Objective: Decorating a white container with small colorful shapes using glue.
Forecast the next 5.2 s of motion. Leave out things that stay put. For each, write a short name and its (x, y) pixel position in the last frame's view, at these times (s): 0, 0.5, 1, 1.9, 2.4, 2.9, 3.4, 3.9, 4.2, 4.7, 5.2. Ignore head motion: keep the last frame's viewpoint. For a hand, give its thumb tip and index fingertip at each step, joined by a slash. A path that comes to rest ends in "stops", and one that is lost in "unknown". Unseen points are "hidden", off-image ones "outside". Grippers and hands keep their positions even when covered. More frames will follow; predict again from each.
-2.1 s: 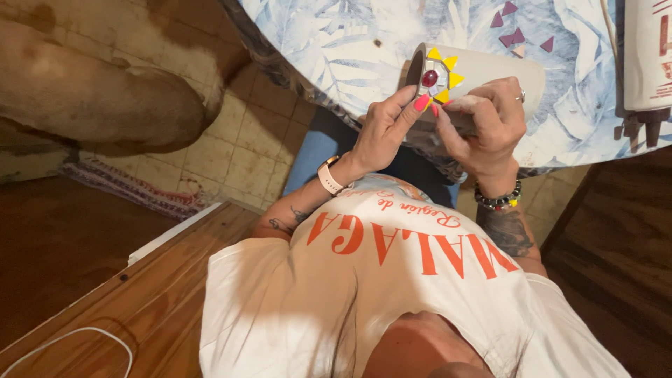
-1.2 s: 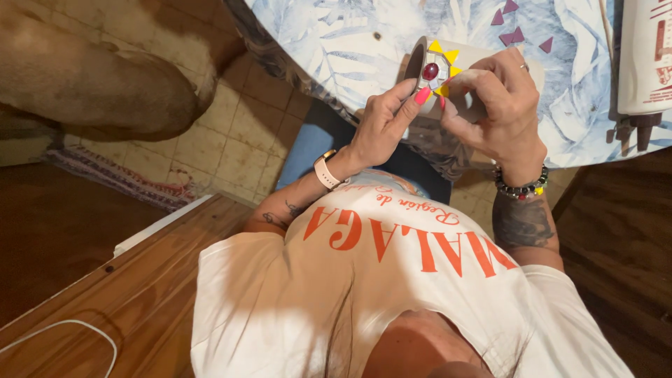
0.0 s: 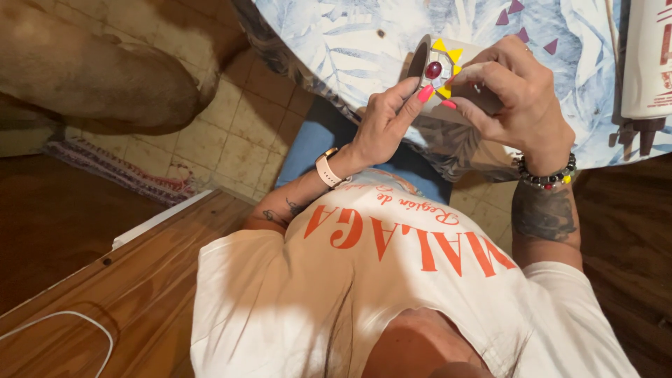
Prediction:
left hand: (424, 94)/(435, 100) (424, 94)/(433, 100) (424, 93)/(424, 106) (423, 95)/(423, 108) (421, 94)/(416, 109) (422, 95)/(419, 106) (408, 96)/(422, 102) (431, 107)/(432, 101) (439, 121)/(435, 101) (441, 116)/(426, 109) (442, 116)/(427, 108)
right hand: (450, 95)/(456, 77) (448, 95)/(456, 79) (449, 96)/(455, 79) (463, 104)/(448, 95) (459, 101)/(445, 93) (459, 102)/(448, 95) (460, 114)/(461, 109) (471, 93)/(474, 84) (466, 92)/(468, 81) (456, 92)/(461, 83) (456, 93)/(461, 83)

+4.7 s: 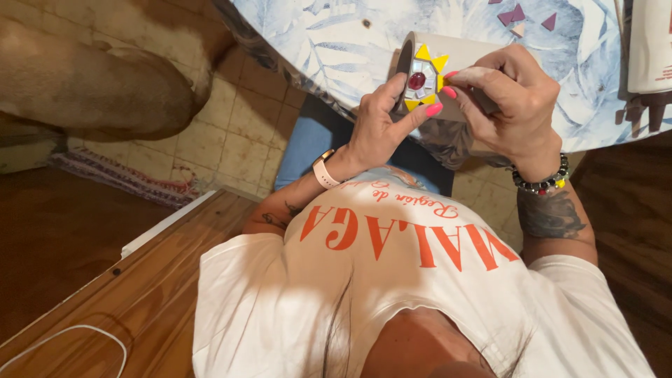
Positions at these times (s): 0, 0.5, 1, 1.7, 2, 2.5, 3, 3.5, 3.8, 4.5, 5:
left hand: (435, 109)/(419, 101) (435, 108)/(420, 100) (435, 107)/(418, 102) (436, 106)/(416, 103) (435, 107)/(415, 104) (437, 108)/(426, 96) (438, 103)/(433, 93) (434, 102)/(432, 92) (433, 103)/(426, 100) (434, 103)/(428, 99) (422, 99)/(418, 108)
right hand: (449, 82)/(454, 72) (449, 82)/(454, 72) (449, 83)/(454, 72) (448, 84)/(456, 72) (449, 83)/(455, 73) (480, 89)/(464, 80) (466, 94)/(455, 82) (459, 92)/(446, 88) (458, 91)/(443, 86) (466, 89)/(443, 85) (463, 121)/(506, 39)

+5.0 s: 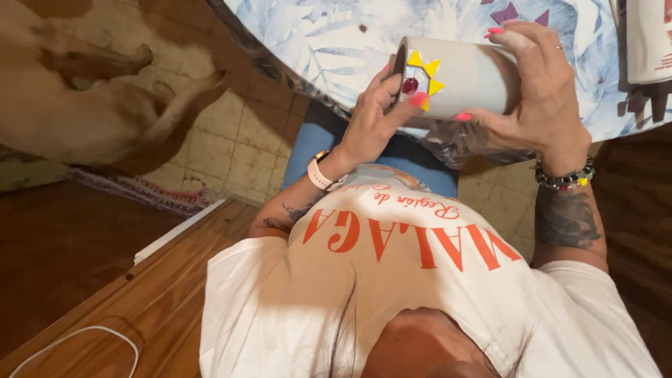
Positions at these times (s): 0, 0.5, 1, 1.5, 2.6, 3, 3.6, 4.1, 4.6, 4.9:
white cylindrical container with mosaic decoration: (460, 80) (453, 71) (525, 37) (567, 9) outside outside outside stops
left hand: (416, 95)/(414, 106) (395, 67)/(414, 75) outside/(473, 6) outside (566, 22)/outside outside outside outside stops
right hand: (458, 115)/(495, 35) (443, 113)/(498, 57) (514, 78)/(564, 51) outside outside outside outside outside outside outside

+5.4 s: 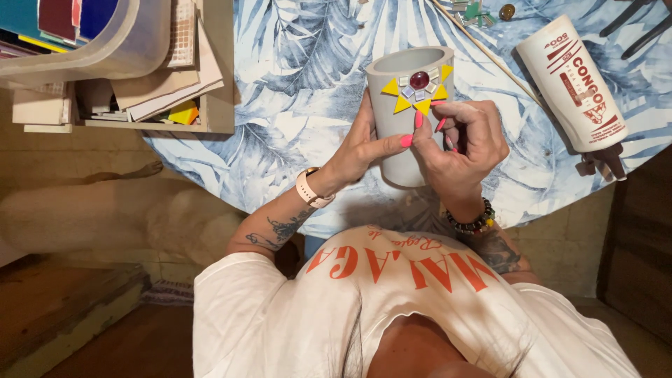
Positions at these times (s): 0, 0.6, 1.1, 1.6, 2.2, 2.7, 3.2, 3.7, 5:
right hand: (419, 111)/(441, 110) (425, 117)/(441, 95) (432, 105)/(442, 94) (429, 106)/(439, 94) (429, 106)/(434, 92) (433, 107)/(445, 86) (430, 120)/(430, 111) (427, 119)/(431, 110) (452, 112)/(453, 98)

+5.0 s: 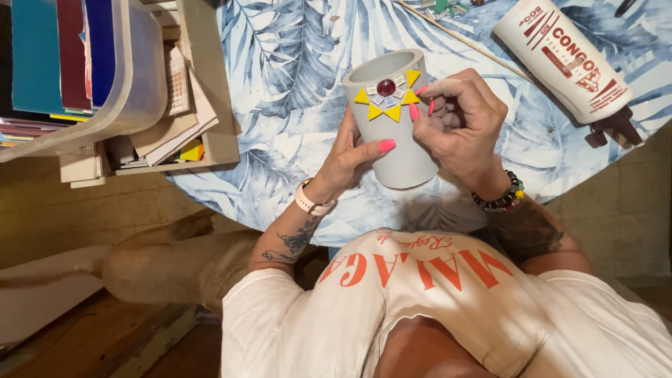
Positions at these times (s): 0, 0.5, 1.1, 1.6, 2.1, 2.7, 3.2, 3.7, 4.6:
left hand: (390, 145)/(378, 90) (396, 148)/(377, 92) (400, 149)/(375, 93) (399, 148)/(382, 87) (380, 144)/(381, 85) (384, 144)/(387, 91) (383, 142)/(384, 83) (374, 156)/(390, 99) (375, 149)/(388, 97)
right hand: (427, 107)/(423, 94) (437, 108)/(448, 94) (390, 179)/(381, 127) (404, 170)/(398, 120) (447, 70)/(433, 50) (439, 98)/(418, 74) (516, 20)/(494, 31) (537, 26)/(502, 64) (464, 73)/(469, 70)

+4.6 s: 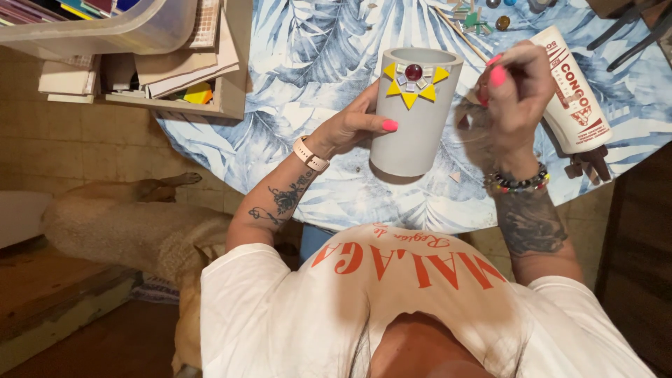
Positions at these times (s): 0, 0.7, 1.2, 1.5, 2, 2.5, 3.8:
right hand: (491, 71)/(495, 70) (445, 94)/(443, 89) (444, 89)/(442, 85) (443, 90)/(442, 86) (432, 92)/(445, 89) (432, 91)/(445, 88) (447, 88)/(454, 80)

